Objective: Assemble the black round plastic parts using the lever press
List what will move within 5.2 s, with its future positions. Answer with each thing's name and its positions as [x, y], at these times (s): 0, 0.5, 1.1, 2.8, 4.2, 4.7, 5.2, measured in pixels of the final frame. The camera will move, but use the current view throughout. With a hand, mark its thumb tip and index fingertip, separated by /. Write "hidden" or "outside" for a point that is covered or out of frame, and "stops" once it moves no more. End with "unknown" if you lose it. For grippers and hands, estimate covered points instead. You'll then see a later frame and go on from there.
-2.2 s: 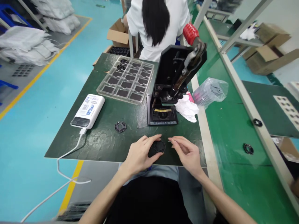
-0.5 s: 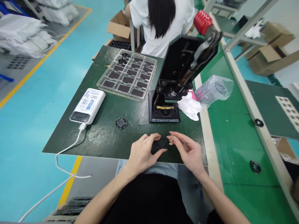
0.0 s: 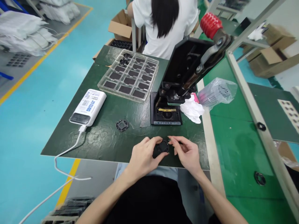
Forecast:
black round plastic part: [162, 147] [161, 148] [161, 149] [168, 113] [172, 112] [271, 154] [255, 147]
left hand: [165, 152]/[162, 141] [165, 152]/[162, 142] [166, 152]/[162, 143] [155, 133]/[161, 125] unknown
right hand: [173, 140]/[168, 139] [169, 142]/[165, 143] [186, 135]/[181, 135] unknown

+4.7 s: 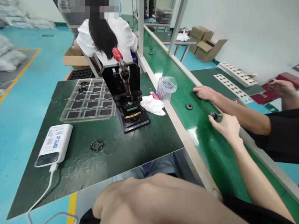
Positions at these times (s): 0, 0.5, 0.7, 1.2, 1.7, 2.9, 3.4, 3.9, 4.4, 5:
black round plastic part: [189, 106] [189, 106] [193, 108] [147, 137] [144, 141] [132, 139] [129, 143] [126, 146] [132, 144] [136, 140]
thin applicator stick: hidden hidden hidden hidden hidden [150, 130] [150, 136] [144, 110] [158, 116] [158, 133]
right hand: [206, 115]/[215, 120] [201, 113]/[205, 111] [189, 112]/[191, 108] [156, 134]/[152, 138] [179, 77]/[174, 77] [155, 118]/[148, 121] [142, 145]/[138, 147] [137, 114]/[135, 115] [153, 120]/[150, 121] [154, 135]/[150, 137]

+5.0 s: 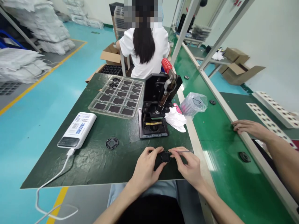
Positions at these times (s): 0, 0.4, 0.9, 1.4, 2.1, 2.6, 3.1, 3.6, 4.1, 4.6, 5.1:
black round plastic part: [164, 156] [164, 156] [163, 158] [165, 157] [164, 157] [163, 158] [163, 157] [164, 156] [164, 157] [153, 128] [154, 129]
red-handled press lever: [167, 65] [167, 65] [167, 65] [167, 65] [167, 65] [167, 65] [167, 65] [167, 65] [167, 65] [167, 65] [191, 45]
thin applicator stick: [181, 152] [180, 152] [172, 148] [212, 140] [186, 153] [181, 153] [181, 151] [176, 150] [233, 147] [225, 106] [210, 34]
left hand: [163, 162]/[164, 149] [163, 162]/[164, 149] [163, 162]/[163, 148] [163, 162]/[163, 152] [163, 162]/[163, 151] [163, 162]/[164, 150] [164, 162]/[164, 150] [163, 162]/[163, 151] [163, 162]/[164, 152] [153, 132]/[150, 122] [152, 133]/[144, 123]
right hand: [175, 152]/[171, 153] [175, 151]/[170, 152] [167, 149]/[165, 154] [193, 145]/[193, 136] [187, 152]/[180, 154] [181, 153]/[175, 153] [180, 151]/[175, 151] [170, 150]/[167, 153] [218, 142]/[207, 138] [202, 83]/[191, 88] [172, 57]/[172, 54]

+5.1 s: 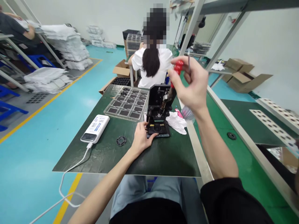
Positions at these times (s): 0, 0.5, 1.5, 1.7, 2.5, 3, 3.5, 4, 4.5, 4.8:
black round plastic part: [157, 128] [157, 128] [160, 124] [184, 130] [220, 137] [220, 137] [220, 137] [220, 137] hidden hidden
black round plastic part: [124, 94] [124, 94] [127, 91] [127, 91] [158, 154] [156, 155] [159, 155] [160, 156] stops
red-handled press lever: [178, 67] [179, 100] [166, 78] stops
thin applicator stick: [189, 61] [188, 130] [157, 129] [186, 136] [203, 136] [167, 123] [178, 142] [179, 150] [176, 154] [173, 151]
right hand: [166, 74]/[167, 72] [170, 100]/[172, 93] [154, 128]/[161, 126] [178, 132]/[184, 130] [201, 133]/[190, 133] [161, 121]/[161, 129] [173, 142]/[169, 144] [172, 150]/[173, 156] [168, 152]/[167, 156] [166, 152]/[165, 157]

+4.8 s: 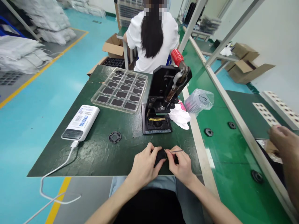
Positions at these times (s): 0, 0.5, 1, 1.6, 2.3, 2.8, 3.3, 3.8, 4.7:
black round plastic part: [162, 155] [160, 156] [160, 156] [160, 156] [161, 156] [158, 125] [157, 126] [158, 125] [158, 122]
black round plastic part: [209, 132] [209, 132] [209, 132] [209, 132] [209, 132] [223, 161] [225, 168] [229, 177] [162, 159]
thin applicator stick: [176, 151] [199, 150] [184, 147] [176, 150] [215, 152] hidden hidden hidden hidden
left hand: [162, 158]/[161, 149] [162, 159]/[160, 149] [162, 159]/[161, 150] [162, 160]/[161, 150] [163, 158]/[160, 150] [163, 126]/[152, 123] [157, 134]/[153, 126] [158, 129]/[155, 128] [154, 136]/[154, 132]
right hand: [167, 152]/[166, 158] [196, 155]/[197, 141] [185, 146]/[179, 146] [175, 150]/[171, 150] [201, 145]/[191, 147] [224, 163]/[220, 156] [218, 168]/[222, 161] [218, 170]/[226, 173] [188, 124]/[189, 122]

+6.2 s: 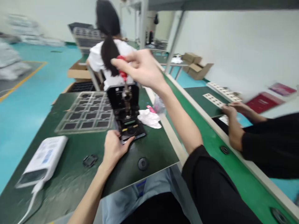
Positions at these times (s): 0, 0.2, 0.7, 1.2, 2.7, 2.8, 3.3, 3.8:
black round plastic part: [132, 131] [132, 131] [159, 122] [182, 115] hidden hidden hidden hidden
black round plastic part: [143, 164] [143, 164] [148, 166] [139, 163] [134, 164] stops
red-handled press lever: [122, 66] [123, 75] [124, 78] stops
thin applicator stick: hidden hidden [130, 128] [180, 113] [140, 124] [141, 124] [136, 126] [137, 125]
left hand: [133, 136]/[120, 137] [134, 134]/[121, 135] [155, 167]/[158, 157] [146, 163]/[146, 156] [137, 167]/[137, 156] [137, 167]/[137, 156] [137, 166]/[137, 155] [145, 168]/[131, 157]
right hand: [114, 56]/[128, 78] [126, 62]/[137, 77] [125, 128]/[137, 126] [178, 116]/[184, 119] [133, 127]/[132, 129] [134, 127]/[132, 128] [131, 129]/[130, 131] [132, 128]/[131, 132]

